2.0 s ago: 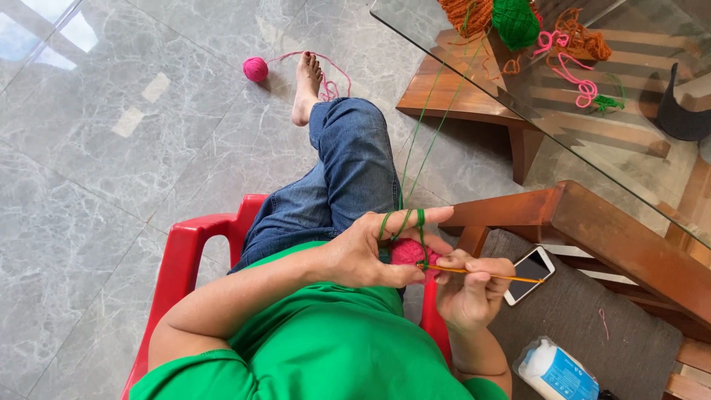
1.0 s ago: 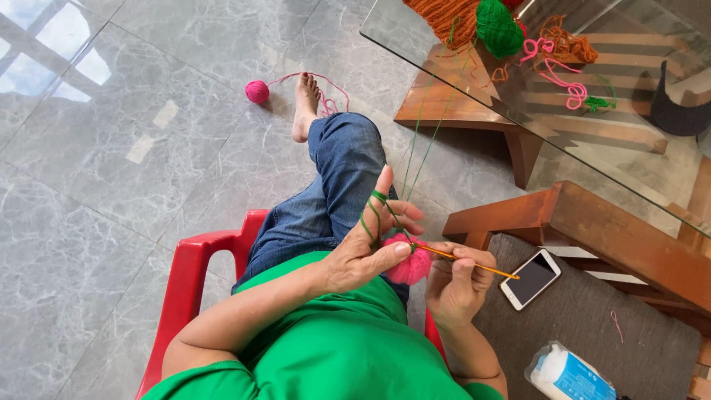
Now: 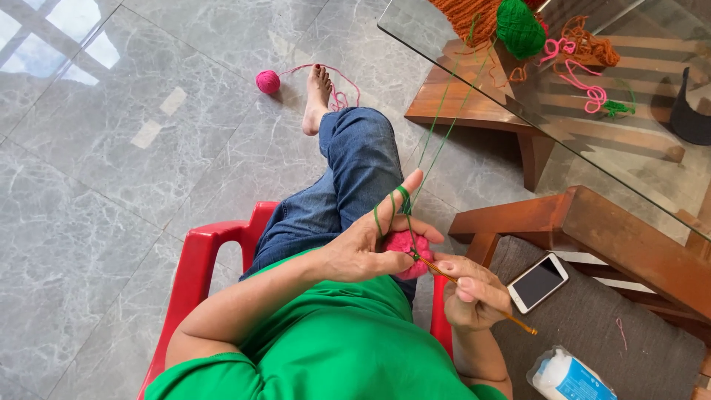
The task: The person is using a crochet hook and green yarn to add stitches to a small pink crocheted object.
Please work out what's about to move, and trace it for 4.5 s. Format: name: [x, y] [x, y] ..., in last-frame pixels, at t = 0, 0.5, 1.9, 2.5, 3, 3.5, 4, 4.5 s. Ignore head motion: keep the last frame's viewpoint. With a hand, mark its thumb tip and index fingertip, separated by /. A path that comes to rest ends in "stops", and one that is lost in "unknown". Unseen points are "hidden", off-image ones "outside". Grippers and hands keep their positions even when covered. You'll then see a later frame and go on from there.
orange crochet hook: [478, 296] [470, 299] [461, 263] [456, 233] [448, 245] [465, 268] [454, 281] [443, 273]
small pink crocheted piece: [407, 253] [398, 255] [417, 243] [420, 227] [421, 239] [430, 239] [414, 225] [425, 231]
green yarn strand: [403, 196] [407, 200] [392, 208] [405, 204] [364, 191] [412, 207] [396, 195] [404, 202]
left hand: [413, 262]/[416, 174] [397, 258]/[428, 191] [427, 260]/[412, 181] [430, 254]/[427, 184] [392, 223]/[364, 227] [432, 260]/[441, 195] [424, 242]/[421, 183] [431, 245]/[429, 190]
right hand: [468, 294]/[468, 286] [454, 292]/[453, 290] [455, 262]/[448, 256] [443, 227]/[427, 217] [442, 246]/[423, 240] [452, 268]/[441, 238] [435, 283]/[433, 254] [428, 252]/[431, 258]

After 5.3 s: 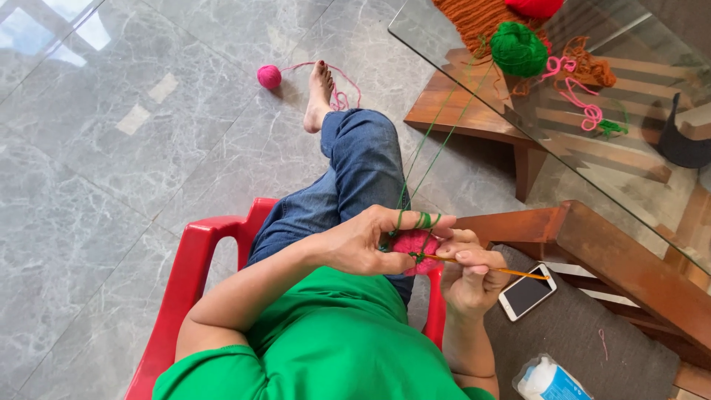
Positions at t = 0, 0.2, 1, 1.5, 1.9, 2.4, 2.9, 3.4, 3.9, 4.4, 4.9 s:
orange crochet hook: [480, 266] [480, 267] [474, 296] [490, 273] [488, 270] [491, 290] [487, 295] [473, 302] [473, 312] [457, 307] [470, 299]
small pink crocheted piece: [416, 251] [413, 252] [429, 254] [425, 253] [418, 257] [416, 254] [419, 241] [425, 235] [431, 249] [439, 255] [439, 251]
green yarn strand: [424, 220] [425, 223] [427, 221] [427, 225] [426, 233] [428, 237] [418, 221] [417, 213] [418, 216] [429, 231] [427, 220]
left hand: [416, 267]/[449, 226] [413, 268]/[447, 224] [439, 271]/[458, 215] [435, 272]/[456, 226] [418, 280]/[441, 252] [417, 272]/[444, 246] [431, 259]/[442, 221] [441, 251]/[444, 207] [442, 265]/[446, 213] [446, 256]/[458, 229] [444, 266]/[451, 204]
right hand: [485, 271]/[461, 260] [483, 271]/[458, 263] [455, 297]/[445, 275] [489, 279]/[465, 266] [488, 277]/[461, 268] [463, 290]/[446, 274] [466, 294]/[451, 272] [450, 294]/[447, 271] [453, 312]/[449, 286] [437, 295]/[445, 277] [456, 292]/[459, 282]

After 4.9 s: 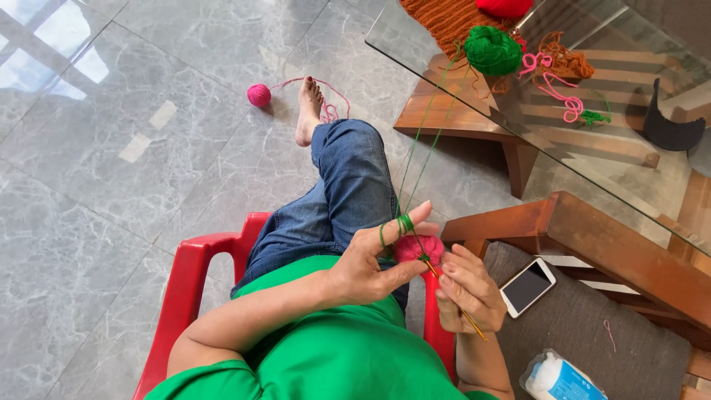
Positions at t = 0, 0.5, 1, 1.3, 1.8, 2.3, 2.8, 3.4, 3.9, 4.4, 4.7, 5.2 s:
orange crochet hook: [455, 298] [447, 302] [437, 285] [436, 284] [426, 278] [422, 267] [426, 263] [422, 267] [433, 263] [436, 270] [454, 267] [466, 248]
small pink crocheted piece: [419, 252] [415, 249] [416, 241] [415, 242] [409, 227] [409, 216] [413, 208] [406, 197] [401, 207] [400, 221] [398, 221] [390, 245]
green yarn strand: [404, 223] [402, 222] [397, 213] [404, 215] [385, 206] [378, 196] [382, 199] [393, 220] [375, 187] [371, 187] [380, 194] [397, 211]
left hand: [425, 267]/[426, 206] [425, 259]/[423, 205] [424, 243]/[419, 196] [417, 240]/[422, 208] [415, 235]/[399, 183] [410, 224]/[394, 179] [417, 228]/[407, 184] [414, 220]/[422, 202] [412, 233]/[400, 169] [407, 233]/[396, 171] [412, 240]/[413, 184] [396, 255]/[424, 230]
right hand: [441, 292]/[443, 282] [432, 290]/[437, 288] [426, 274]/[419, 272] [426, 268]/[417, 264] [417, 255]/[409, 255] [410, 237]/[407, 243] [415, 249]/[414, 238] [410, 242]/[411, 238] [414, 246]/[416, 245] [417, 256]/[414, 253] [435, 256]/[437, 250] [451, 246]/[449, 239]

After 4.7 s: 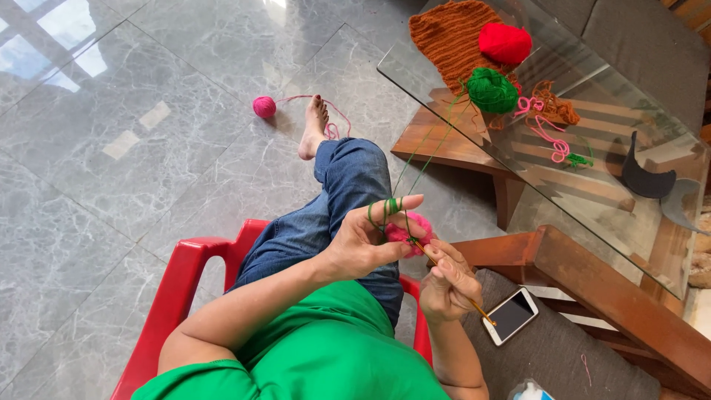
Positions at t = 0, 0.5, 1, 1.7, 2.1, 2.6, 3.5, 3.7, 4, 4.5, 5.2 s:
orange crochet hook: [455, 282] [468, 265] [462, 268] [451, 273] [449, 274] [454, 281] [445, 286] [452, 285] [449, 294] [449, 310] [478, 306]
small pink crocheted piece: [409, 232] [400, 254] [408, 257] [410, 240] [413, 254] [419, 244] [422, 255] [416, 258] [414, 255] [414, 254] [399, 265]
green yarn strand: [393, 206] [408, 222] [408, 216] [392, 196] [401, 210] [402, 210] [391, 193] [391, 190] [393, 190] [399, 197] [416, 218]
left hand: [420, 251]/[426, 199] [404, 265]/[434, 243] [411, 270]/[427, 239] [419, 252]/[413, 181] [423, 265]/[423, 202] [426, 262]/[423, 188] [426, 257]/[397, 178] [422, 265]/[402, 176] [420, 268]/[409, 175] [419, 259]/[421, 187] [403, 267]/[439, 225]
right hand: [438, 270]/[440, 264] [454, 261]/[451, 255] [446, 270]/[447, 264] [437, 271]/[438, 266] [432, 271]/[431, 269] [438, 275]/[439, 272] [429, 273]/[426, 273] [440, 283]/[440, 282] [437, 292]/[438, 293] [445, 299]/[444, 301] [462, 302]/[459, 296]

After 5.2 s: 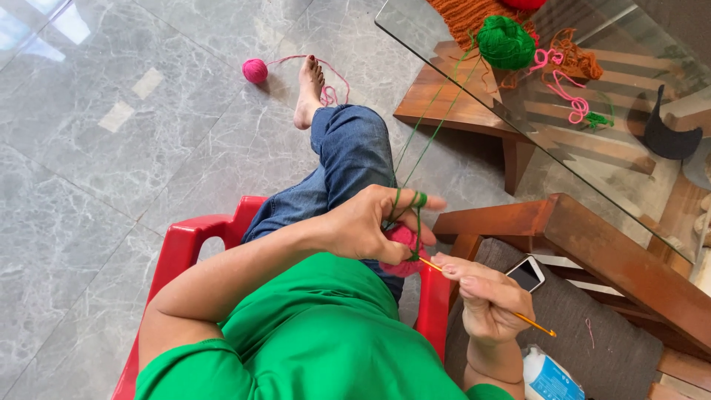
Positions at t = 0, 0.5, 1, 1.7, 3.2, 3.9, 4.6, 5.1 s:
orange crochet hook: [487, 296] [457, 287] [465, 289] [449, 296] [478, 255] [475, 292] [485, 289] [490, 279]
small pink crocheted piece: [401, 251] [436, 254] [433, 256] [437, 241] [433, 243] stops
green yarn strand: [419, 200] [399, 186] [405, 184] [409, 191] [416, 217] [410, 218] stops
left hand: [405, 254]/[445, 206] [439, 263]/[408, 162] [438, 267]/[425, 167] [440, 246]/[435, 179] [439, 255]/[441, 230] [438, 251]/[438, 235] [437, 253]/[437, 240] [435, 256]/[442, 243]
right hand: [469, 290]/[466, 284] [447, 280]/[448, 283] [451, 281]/[452, 287] [448, 285]/[442, 294] [491, 260]/[490, 249] [470, 284]/[468, 292] [480, 288]/[487, 285] [489, 279]/[490, 273]

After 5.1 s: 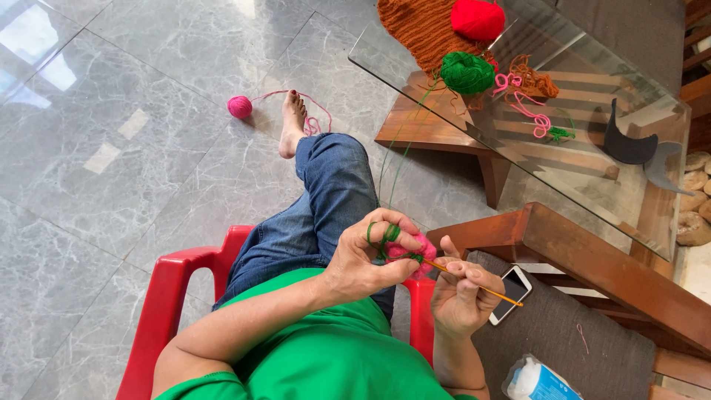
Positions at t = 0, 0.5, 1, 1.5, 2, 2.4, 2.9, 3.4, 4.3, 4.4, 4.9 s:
orange crochet hook: [471, 282] [469, 276] [447, 265] [447, 269] [448, 281] [456, 290] [442, 292] [440, 297] [454, 327] [453, 328] [482, 320]
small pink crocheted piece: [410, 252] [410, 256] [408, 260] [405, 261] [411, 265] [413, 267] [410, 260] [406, 266] [412, 265] [411, 266] [407, 270]
green yarn strand: [392, 232] [394, 235] [394, 232] [385, 232] [394, 238] [388, 214] [377, 206] [377, 200] [392, 203] [391, 203] [401, 215]
left hand: [416, 262]/[421, 249] [419, 267]/[421, 250] [420, 273]/[420, 238] [411, 266]/[412, 238] [422, 277]/[419, 245] [421, 283]/[404, 192] [422, 274]/[381, 185] [417, 281]/[384, 184] [415, 279]/[407, 187] [415, 278]/[408, 187] [411, 284]/[423, 206]
right hand: [470, 283]/[470, 276] [467, 278]/[469, 272] [452, 267]/[451, 259] [449, 272]/[448, 266] [440, 279]/[445, 275] [441, 289]/[435, 274] [422, 280]/[422, 273] [421, 294]/[423, 285] [442, 329]/[446, 304] [441, 328]/[446, 304] [469, 316]/[471, 302]

